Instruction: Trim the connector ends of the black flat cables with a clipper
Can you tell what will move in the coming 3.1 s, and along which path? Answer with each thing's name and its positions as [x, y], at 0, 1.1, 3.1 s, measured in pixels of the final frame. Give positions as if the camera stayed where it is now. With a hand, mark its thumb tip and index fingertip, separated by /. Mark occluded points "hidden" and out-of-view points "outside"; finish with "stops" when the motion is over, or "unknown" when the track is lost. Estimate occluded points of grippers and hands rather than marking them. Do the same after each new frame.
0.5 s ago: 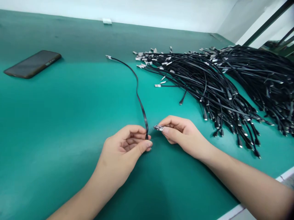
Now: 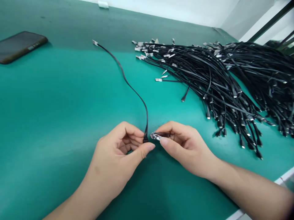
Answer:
black flat cable: [130, 87] [135, 84] [99, 1]
left hand: [151, 142]/[142, 141] [150, 141]/[143, 140] [114, 36]/[119, 46]

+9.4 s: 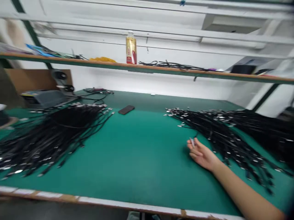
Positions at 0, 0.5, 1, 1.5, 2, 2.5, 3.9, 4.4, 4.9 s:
silver nail clipper: [192, 143] [188, 144] [184, 145] [188, 145] [189, 143] stops
black flat cable: hidden hidden [91, 131] [83, 94] [107, 59] [171, 37] [156, 119] [156, 119] [154, 117]

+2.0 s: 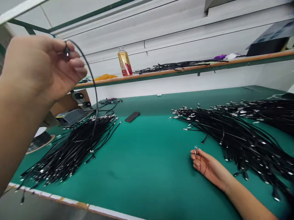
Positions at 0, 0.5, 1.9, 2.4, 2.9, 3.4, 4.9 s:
silver nail clipper: [196, 151] [194, 148] [196, 148] [197, 151] [195, 150] [194, 150] [176, 153]
black flat cable: [95, 89] [149, 49] [156, 127] [156, 127] [155, 124] [169, 123] [170, 128]
left hand: [72, 47]/[68, 52] [145, 58]/[146, 65] unknown
right hand: [196, 149]/[192, 151] [194, 145]/[190, 150] [196, 146]/[193, 150] [196, 148]/[194, 150] [195, 147]/[192, 151] [194, 148]/[189, 150] [175, 155]/[174, 155]

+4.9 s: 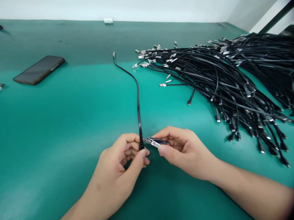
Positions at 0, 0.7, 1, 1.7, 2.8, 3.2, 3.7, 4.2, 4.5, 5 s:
black flat cable: [137, 89] [134, 97] [134, 98] [134, 98] [130, 80] [120, 79] [115, 78] [142, 76] [143, 73] [105, 100]
left hand: [146, 150]/[146, 146] [145, 149]/[141, 142] [145, 149]/[141, 142] [145, 151]/[142, 144] [139, 142]/[144, 139] [139, 140]/[139, 136] [143, 145]/[139, 135] [135, 136]/[137, 134] [141, 147]/[145, 147] [142, 146]/[145, 134]
right hand: [155, 149]/[150, 146] [155, 146]/[149, 145] [154, 147]/[149, 145] [154, 148]/[150, 147] [154, 141]/[151, 141] [154, 143]/[151, 141] [154, 145]/[150, 141] [155, 145]/[151, 141] [153, 148]/[150, 143] [153, 150]/[150, 145]

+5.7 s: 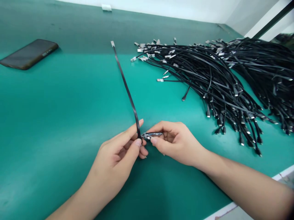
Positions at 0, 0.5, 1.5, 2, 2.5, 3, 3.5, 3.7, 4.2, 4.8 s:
silver nail clipper: [151, 136] [151, 137] [147, 127] [146, 123] [149, 124] [152, 125] [155, 126] [159, 126] [159, 126] [161, 124]
black flat cable: [127, 89] [126, 90] [90, 70] outside hidden hidden hidden hidden hidden hidden
black flat cable: outside outside outside outside outside outside outside outside [69, 122] hidden
left hand: [143, 141]/[144, 122] [143, 140]/[144, 122] [134, 135]/[124, 132] outside/[168, 4] [178, 145]/[176, 108] outside unknown
right hand: [149, 141]/[146, 139] [149, 140]/[146, 142] [146, 126]/[149, 132] [138, 120]/[148, 128] [96, 166]/[98, 160] [150, 128]/[153, 130] [153, 124]/[156, 131] [160, 124]/[157, 128] [158, 119]/[156, 126] [159, 119]/[158, 126]

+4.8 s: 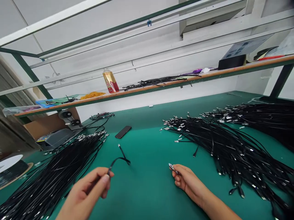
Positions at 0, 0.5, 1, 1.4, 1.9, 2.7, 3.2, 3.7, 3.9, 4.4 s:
silver nail clipper: [173, 168] [172, 167] [170, 168] [168, 168] [167, 177] [167, 178] [167, 179] stops
black flat cable: [126, 160] [122, 136] [136, 133] [155, 147] [156, 148] [154, 151] [155, 153] [155, 155] stops
left hand: [107, 175]/[110, 178] [123, 99]/[125, 101] [136, 148]/[136, 149] [158, 172]/[158, 173] [162, 181]/[163, 174] [162, 182]/[163, 173] [162, 183]/[164, 175] [162, 183]/[166, 176] stops
right hand: [170, 163]/[172, 170] [170, 163]/[174, 170] [168, 165]/[172, 172] [167, 165]/[168, 175] [165, 178]/[164, 179] [166, 180]/[164, 180] stops

